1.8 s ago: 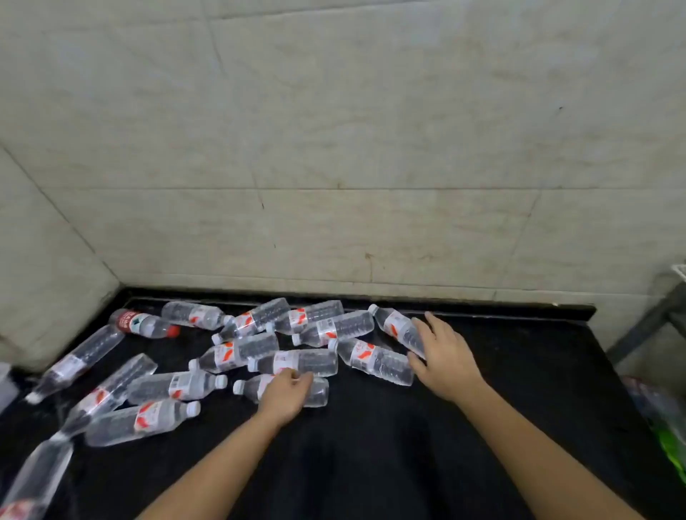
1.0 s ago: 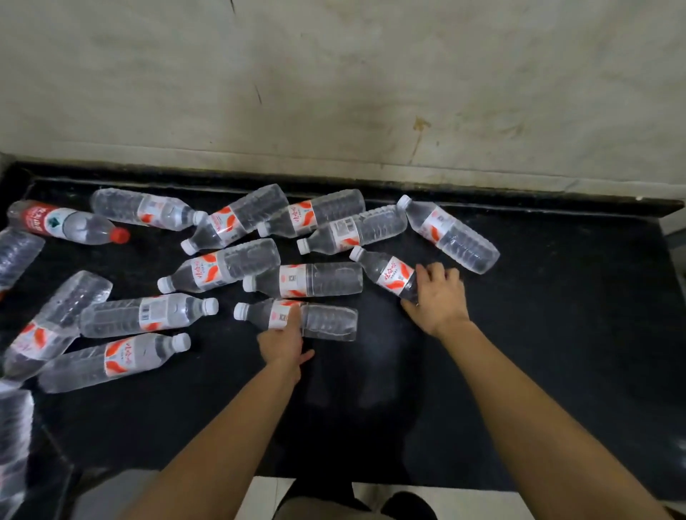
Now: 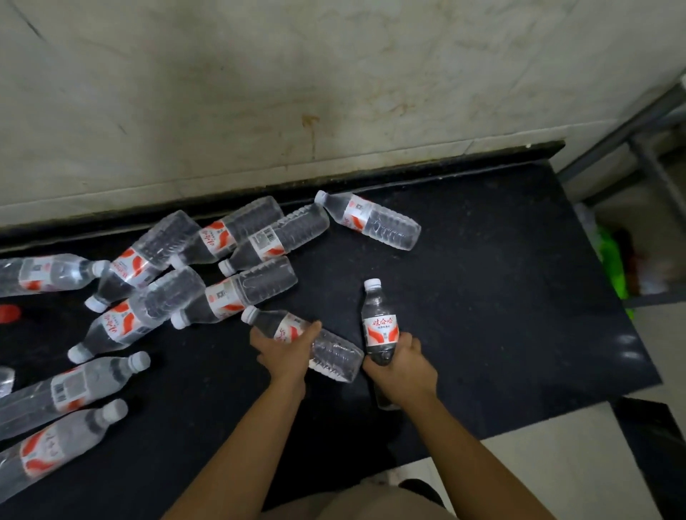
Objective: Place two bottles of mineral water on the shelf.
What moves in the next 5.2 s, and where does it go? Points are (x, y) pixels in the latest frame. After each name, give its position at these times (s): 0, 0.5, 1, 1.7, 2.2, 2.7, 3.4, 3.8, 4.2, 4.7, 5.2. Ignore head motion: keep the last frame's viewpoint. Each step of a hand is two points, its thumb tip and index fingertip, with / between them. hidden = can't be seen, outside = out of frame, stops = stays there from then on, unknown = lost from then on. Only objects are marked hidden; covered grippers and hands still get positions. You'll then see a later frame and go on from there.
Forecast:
clear water bottle with white cap: (305, 343) (463, 348) outside outside outside outside outside outside stops
clear water bottle with white cap: (381, 341) (539, 354) outside outside outside outside outside outside stops
left hand: (320, 323)/(260, 324) (470, 338)/(442, 310) outside outside outside outside outside outside outside outside (597, 490)/(485, 485)
right hand: (363, 355)/(394, 344) (538, 374)/(556, 355) outside outside outside outside outside outside outside outside (541, 355)/(555, 262)

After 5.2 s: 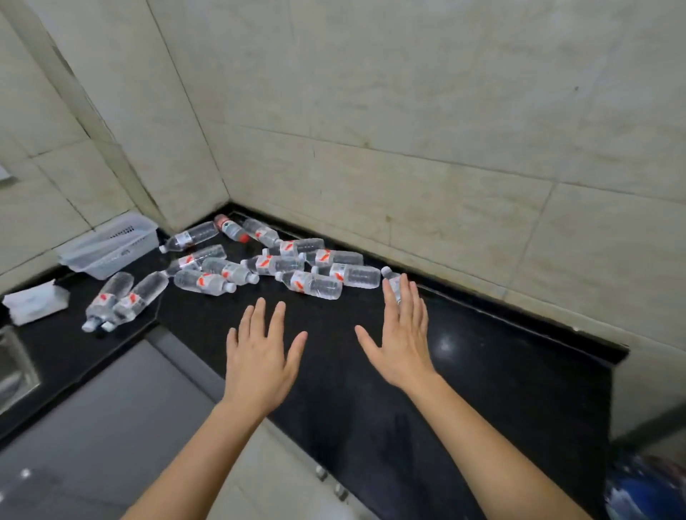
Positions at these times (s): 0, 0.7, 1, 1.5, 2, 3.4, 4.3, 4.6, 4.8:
clear water bottle with white cap: (311, 284) (311, 284) (311, 284) (312, 291) (335, 328) (455, 339) outside outside outside
clear water bottle with white cap: (393, 283) (393, 283) (393, 283) (402, 293) (396, 326) (517, 418) hidden hidden hidden
left hand: (302, 333)/(278, 310) (324, 291)/(322, 270) (332, 304)/(328, 275) (336, 308)/(332, 294) (340, 373)/(335, 367) (476, 340)/(475, 323) outside outside outside
right hand: (359, 326)/(389, 279) (376, 300)/(410, 276) (393, 315)/(412, 290) (400, 320)/(421, 296) (379, 350)/(410, 346) (512, 400)/(531, 424) unknown

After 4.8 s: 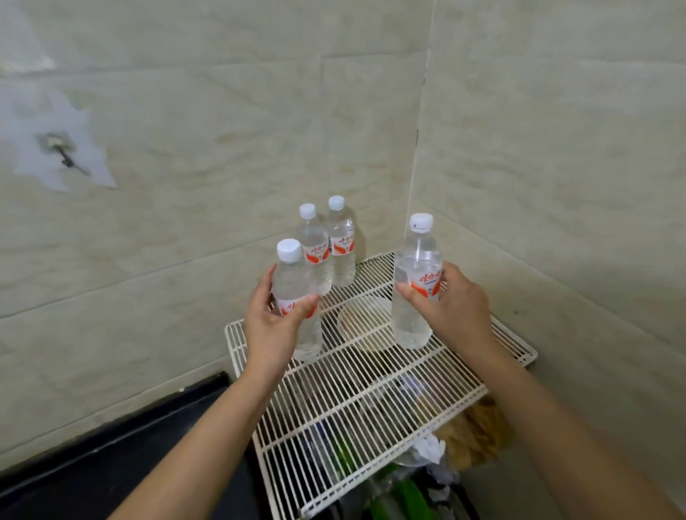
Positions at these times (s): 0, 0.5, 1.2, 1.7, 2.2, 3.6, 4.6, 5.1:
clear water bottle with white cap: (297, 300) (281, 263) (289, 258) (288, 257) stops
clear water bottle with white cap: (416, 282) (379, 232) (364, 233) stops
left hand: (319, 295)/(284, 265) (297, 264)/(266, 242) (302, 258)/(286, 250) (303, 262)/(273, 258) (173, 364)/(125, 348) outside outside outside
right hand: (399, 286)/(425, 277) (363, 241)/(385, 227) (358, 264)/(370, 229) (357, 268)/(382, 233) (244, 307)/(248, 266) outside outside outside

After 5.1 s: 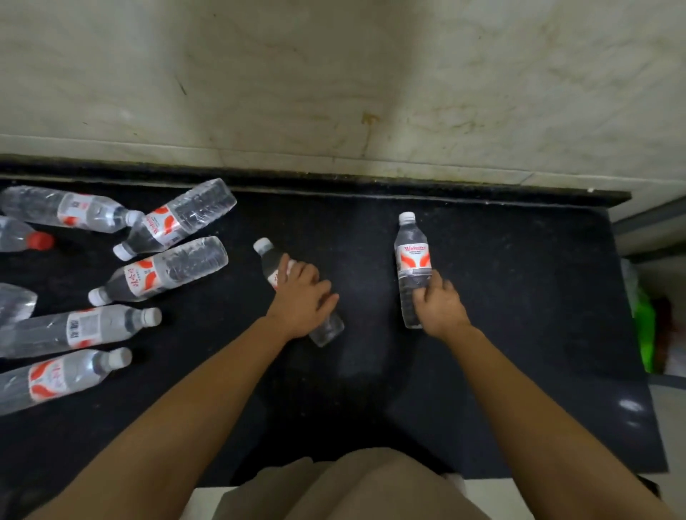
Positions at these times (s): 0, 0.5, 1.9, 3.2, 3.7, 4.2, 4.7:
clear water bottle with white cap: (298, 292) (298, 312) outside outside outside outside outside
clear water bottle with white cap: (414, 269) (411, 295) outside outside outside outside outside
left hand: (334, 298)/(319, 304) (334, 324)/(273, 306) outside outside outside outside outside
right hand: (419, 286)/(433, 275) (401, 312)/(428, 288) outside outside outside outside outside

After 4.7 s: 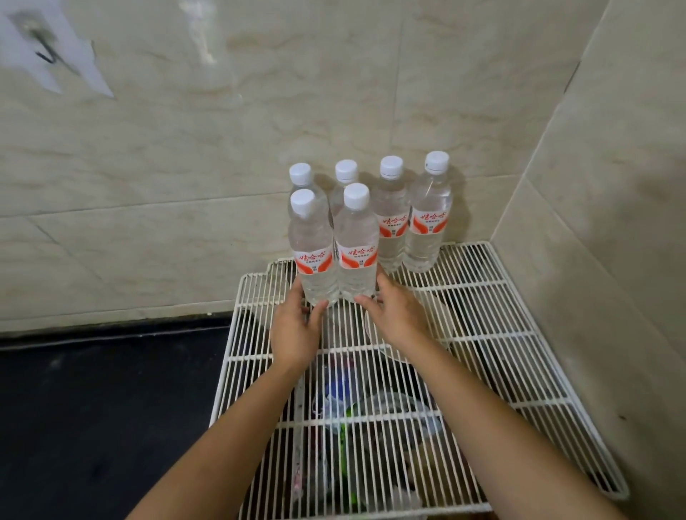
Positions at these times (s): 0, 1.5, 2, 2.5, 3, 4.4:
left hand: (326, 299)/(310, 274) outside outside outside outside outside
right hand: (353, 295)/(368, 256) outside outside outside outside outside

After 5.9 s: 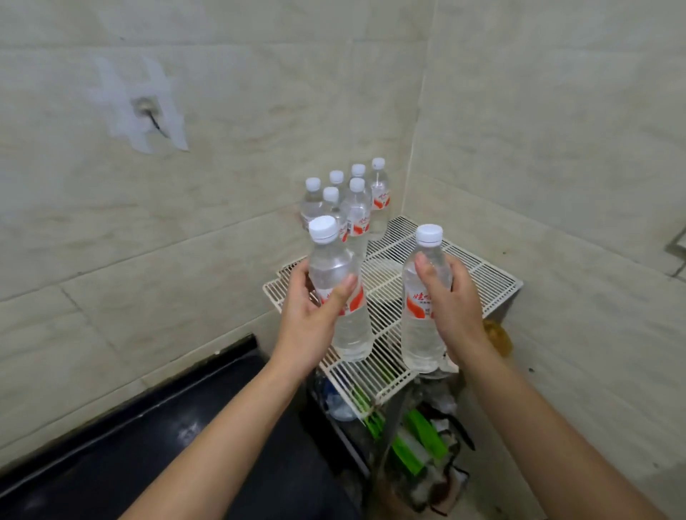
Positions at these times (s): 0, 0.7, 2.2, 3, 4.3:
clear water bottle with white cap: (340, 289) (413, 233) (384, 210) (414, 199) hidden
clear water bottle with white cap: (426, 299) (450, 219) (405, 200) (432, 192) hidden
left hand: (351, 278)/(330, 259) (429, 225)/(395, 210) (386, 187)/(369, 175) (317, 297)/(270, 288) unknown
right hand: (420, 256)/(419, 253) (448, 199)/(440, 193) (395, 180)/(391, 170) (351, 245)/(337, 213) unknown

